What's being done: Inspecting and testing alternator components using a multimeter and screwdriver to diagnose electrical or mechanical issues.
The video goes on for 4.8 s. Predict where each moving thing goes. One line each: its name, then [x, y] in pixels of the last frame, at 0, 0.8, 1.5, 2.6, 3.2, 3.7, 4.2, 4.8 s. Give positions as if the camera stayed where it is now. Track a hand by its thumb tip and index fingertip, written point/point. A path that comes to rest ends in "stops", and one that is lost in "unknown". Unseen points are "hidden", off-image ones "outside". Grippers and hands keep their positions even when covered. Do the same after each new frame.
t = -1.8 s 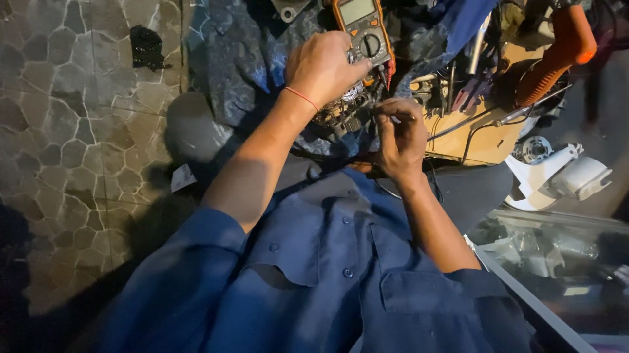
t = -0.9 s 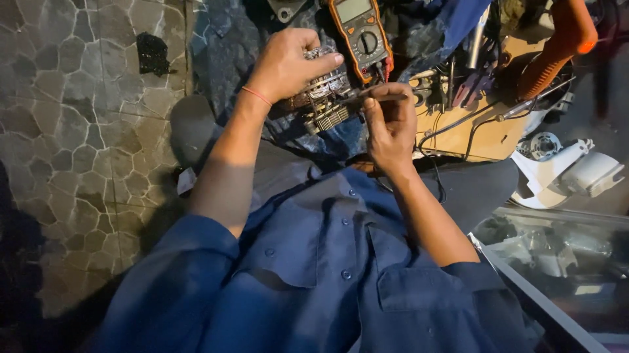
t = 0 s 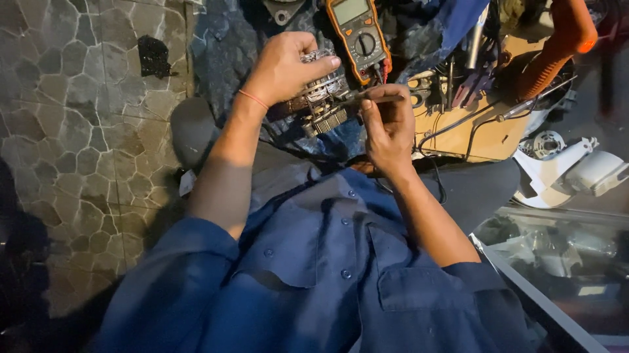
alternator stator with finned rectifier: [316, 98] [315, 98] [321, 93] [330, 111] [331, 115] [332, 117] [332, 116] [325, 110]
thin metal screwdriver-like tool: [371, 100] [369, 103] [404, 111] [366, 118] [369, 121] [369, 125] [368, 124] [360, 111]
left hand: [332, 63]/[300, 69] [331, 62]/[301, 69] [321, 84]/[313, 87] [335, 123]/[330, 111] [340, 131]/[334, 115] [341, 140]/[336, 122] [337, 135]/[332, 119] [318, 110]/[325, 99]
right hand: [365, 103]/[372, 94] [364, 105]/[371, 98] [405, 111]/[413, 104] [378, 131]/[372, 117] [382, 135]/[377, 123] [380, 140]/[377, 126] [379, 140]/[374, 125] [371, 124]/[365, 113]

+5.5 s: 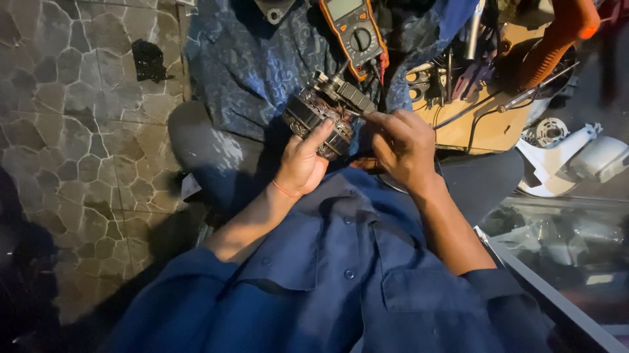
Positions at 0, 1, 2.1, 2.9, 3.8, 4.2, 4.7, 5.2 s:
thin metal screwdriver-like tool: [360, 115] [387, 106] [355, 116] [349, 121] stops
left hand: [328, 126]/[326, 114] [321, 124]/[322, 112] [324, 122]/[325, 110] [320, 129]/[323, 113] [323, 137]/[322, 116] stops
right hand: [374, 129]/[367, 116] [392, 119]/[392, 101] [369, 133]/[359, 116] [366, 135]/[356, 124] [365, 143]/[360, 129] [365, 146]/[359, 129] [361, 144]/[358, 132] [362, 141]/[358, 129]

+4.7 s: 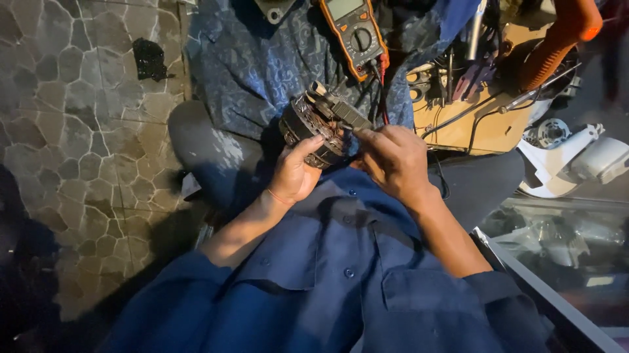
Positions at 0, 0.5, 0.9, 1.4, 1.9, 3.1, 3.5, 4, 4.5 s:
alternator stator with finned rectifier: [320, 126] [321, 125] [320, 125] [321, 126] [320, 127] [319, 127] [315, 124] [312, 117] [310, 116]
thin metal screwdriver-like tool: [351, 129] [351, 127] [351, 128] [350, 129] [349, 131] [350, 129] [351, 131] [356, 136] [376, 131]
left hand: [322, 139]/[320, 119] [324, 139]/[320, 117] [323, 139]/[321, 119] [323, 138]/[320, 117] [322, 138]/[319, 117] [321, 138]/[320, 118] [313, 135]/[316, 118] [294, 117]/[307, 108] [296, 113]/[307, 104]
right hand: [361, 147]/[359, 135] [362, 143]/[359, 132] [362, 144]/[359, 132] [361, 145]/[358, 134] [360, 146]/[356, 132] [362, 145]/[358, 133] [366, 145]/[360, 139] [355, 141]/[354, 127] [368, 134]/[376, 118]

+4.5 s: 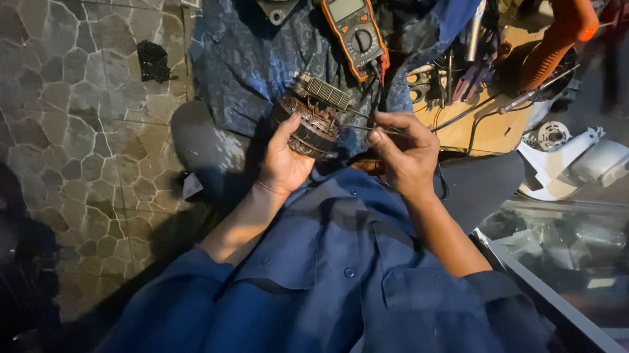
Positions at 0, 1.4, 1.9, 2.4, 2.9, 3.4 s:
right hand: [368, 133]/[376, 117] [334, 165]/[311, 144] [345, 157]/[332, 131] [344, 167]/[326, 154] [338, 168]/[322, 145] [409, 126]/[379, 125]

